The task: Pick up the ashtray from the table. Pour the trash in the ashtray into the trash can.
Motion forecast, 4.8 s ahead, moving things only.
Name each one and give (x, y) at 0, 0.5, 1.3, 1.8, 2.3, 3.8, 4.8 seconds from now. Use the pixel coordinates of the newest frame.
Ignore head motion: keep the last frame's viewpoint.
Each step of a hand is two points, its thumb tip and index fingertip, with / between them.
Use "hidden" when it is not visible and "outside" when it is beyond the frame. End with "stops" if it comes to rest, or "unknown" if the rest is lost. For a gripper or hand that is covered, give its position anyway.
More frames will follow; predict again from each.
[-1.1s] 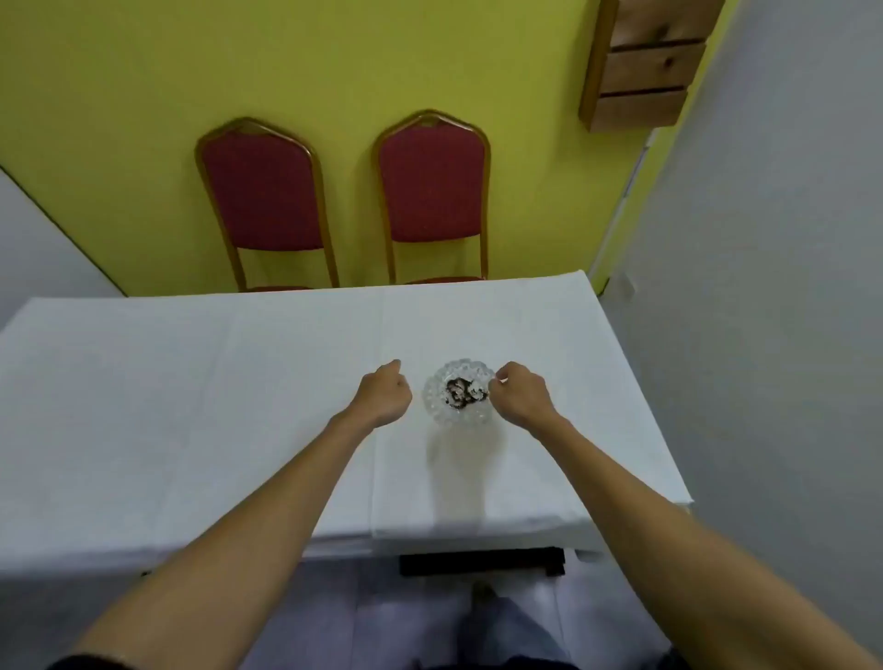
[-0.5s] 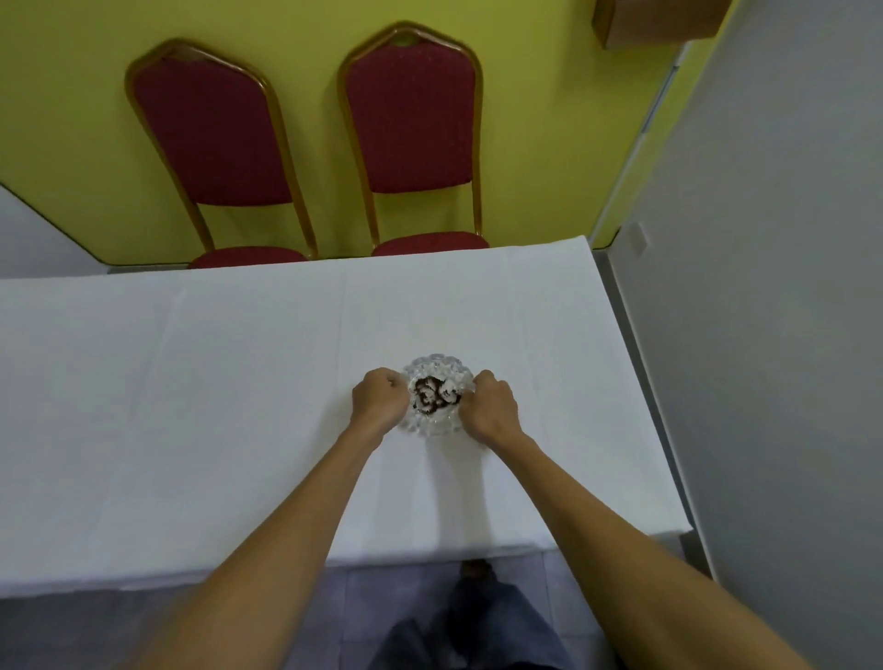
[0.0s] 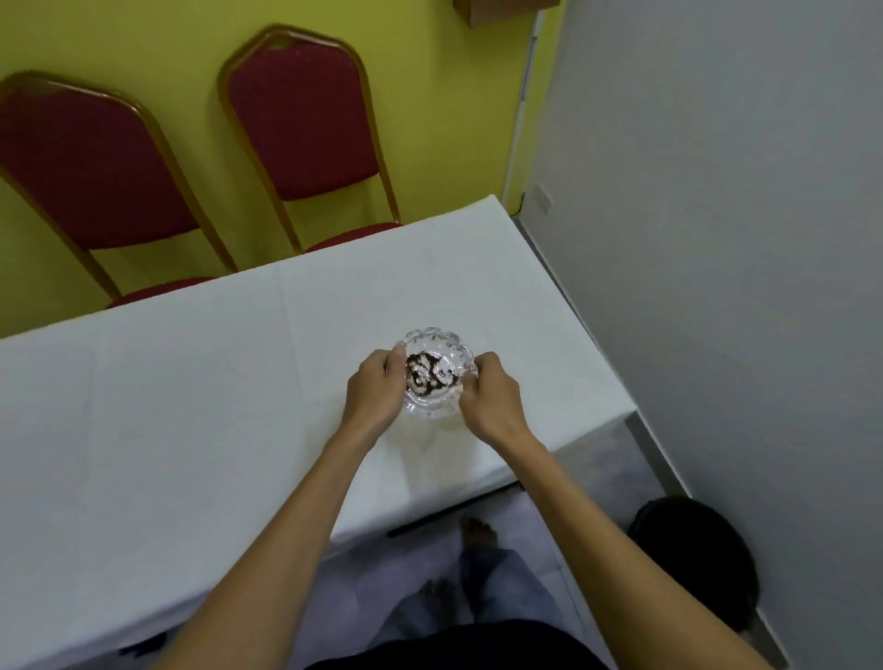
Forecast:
clear glass ashtray: (435, 372) (629, 513) (787, 627) (691, 566) (682, 544) (665, 543) (730, 559)
brown and white trash scraps: (429, 373) (624, 510) (777, 620) (686, 563) hidden hidden hidden
left hand: (398, 341)/(401, 372) (618, 454)/(601, 475) (784, 568)/(766, 581) (694, 531)/(682, 540) (662, 515)/(665, 504) (660, 514)/(662, 496) (723, 532)/(726, 525)
right hand: (475, 374)/(472, 373) (677, 541)/(672, 530) outside/(812, 655) (689, 591)/(692, 585) (680, 560)/(685, 555) (673, 554)/(663, 555) (766, 590)/(771, 587)

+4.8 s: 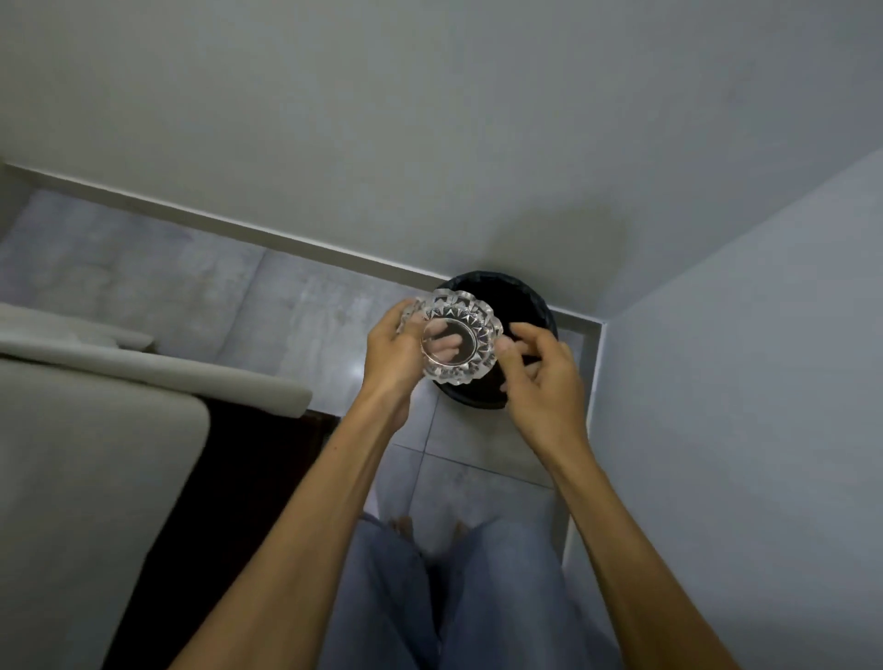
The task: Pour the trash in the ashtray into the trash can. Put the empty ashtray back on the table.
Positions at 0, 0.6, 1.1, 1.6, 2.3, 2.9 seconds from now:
clear glass ashtray: (455, 336) (444, 346) hidden hidden outside outside
left hand: (422, 319)/(424, 305) (303, 278)/(363, 242) unknown
right hand: (497, 337)/(505, 322) (583, 318)/(544, 255) unknown

